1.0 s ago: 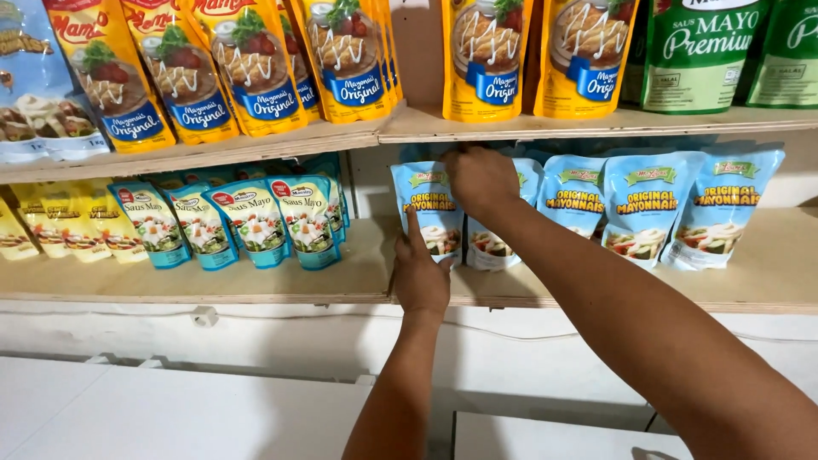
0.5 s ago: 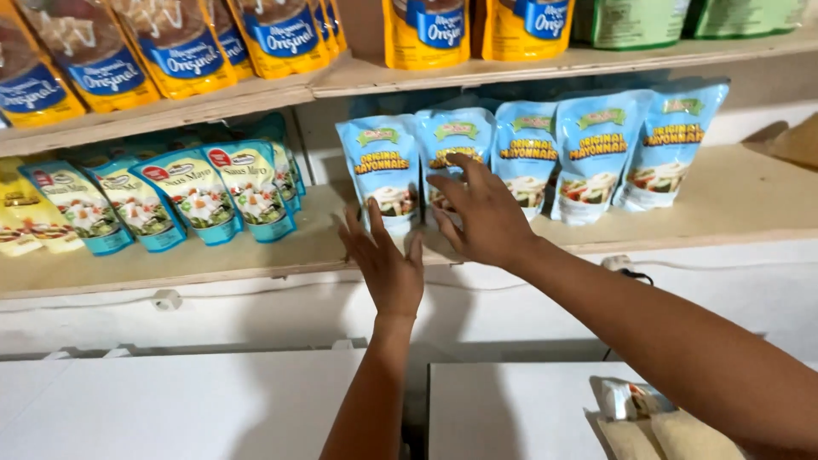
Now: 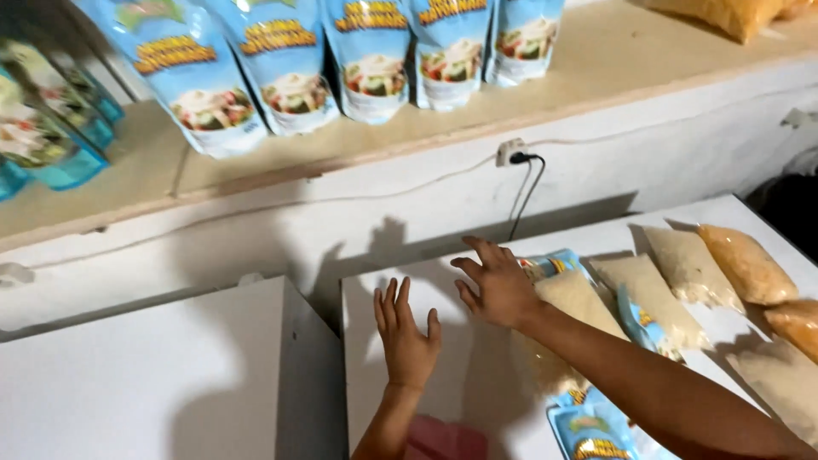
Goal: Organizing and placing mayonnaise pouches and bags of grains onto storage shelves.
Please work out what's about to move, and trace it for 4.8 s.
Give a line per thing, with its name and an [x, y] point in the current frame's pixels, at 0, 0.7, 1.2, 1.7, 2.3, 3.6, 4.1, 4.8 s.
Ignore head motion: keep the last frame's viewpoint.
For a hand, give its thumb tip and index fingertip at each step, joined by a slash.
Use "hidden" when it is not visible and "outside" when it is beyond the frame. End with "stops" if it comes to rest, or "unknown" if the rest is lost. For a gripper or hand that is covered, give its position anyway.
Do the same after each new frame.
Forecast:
light blue mayonnaise pouch: [591, 432] [591, 432] [623, 448] [596, 378] [558, 370] [472, 338] [457, 331] [399, 342]
left hand: [433, 313]/[405, 281] [573, 410]/[550, 402] [548, 410]/[543, 402] [531, 358]/[529, 361] [502, 376]/[522, 362] [500, 361]/[504, 345] [462, 378]/[456, 369] [402, 350]/[404, 333]
right hand: [461, 288]/[456, 267] [560, 358]/[549, 333] [556, 352]/[552, 337] [562, 374]/[564, 380] [522, 365]/[520, 317] [485, 318]/[458, 325] [481, 302]/[439, 304] [425, 319]/[409, 310]

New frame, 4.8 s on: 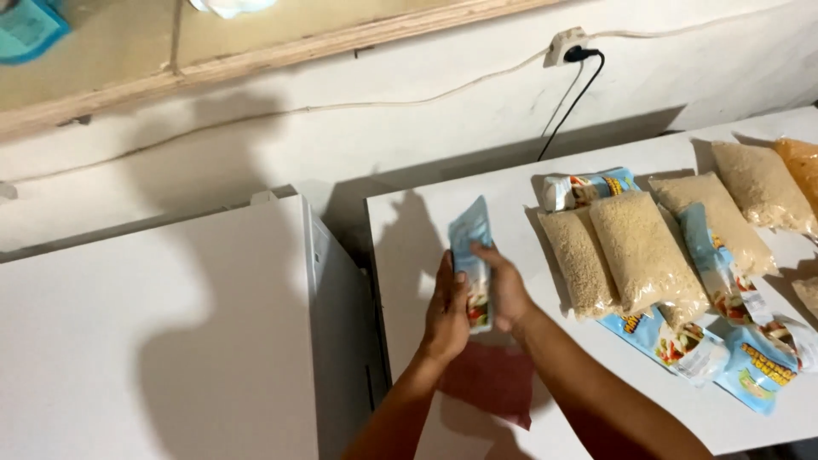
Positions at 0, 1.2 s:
light blue mayonnaise pouch: [472, 264] [220, 186]
left hand: [454, 273]/[452, 256] [251, 225]/[257, 178]
right hand: [481, 241]/[455, 232] [146, 49]/[147, 56]

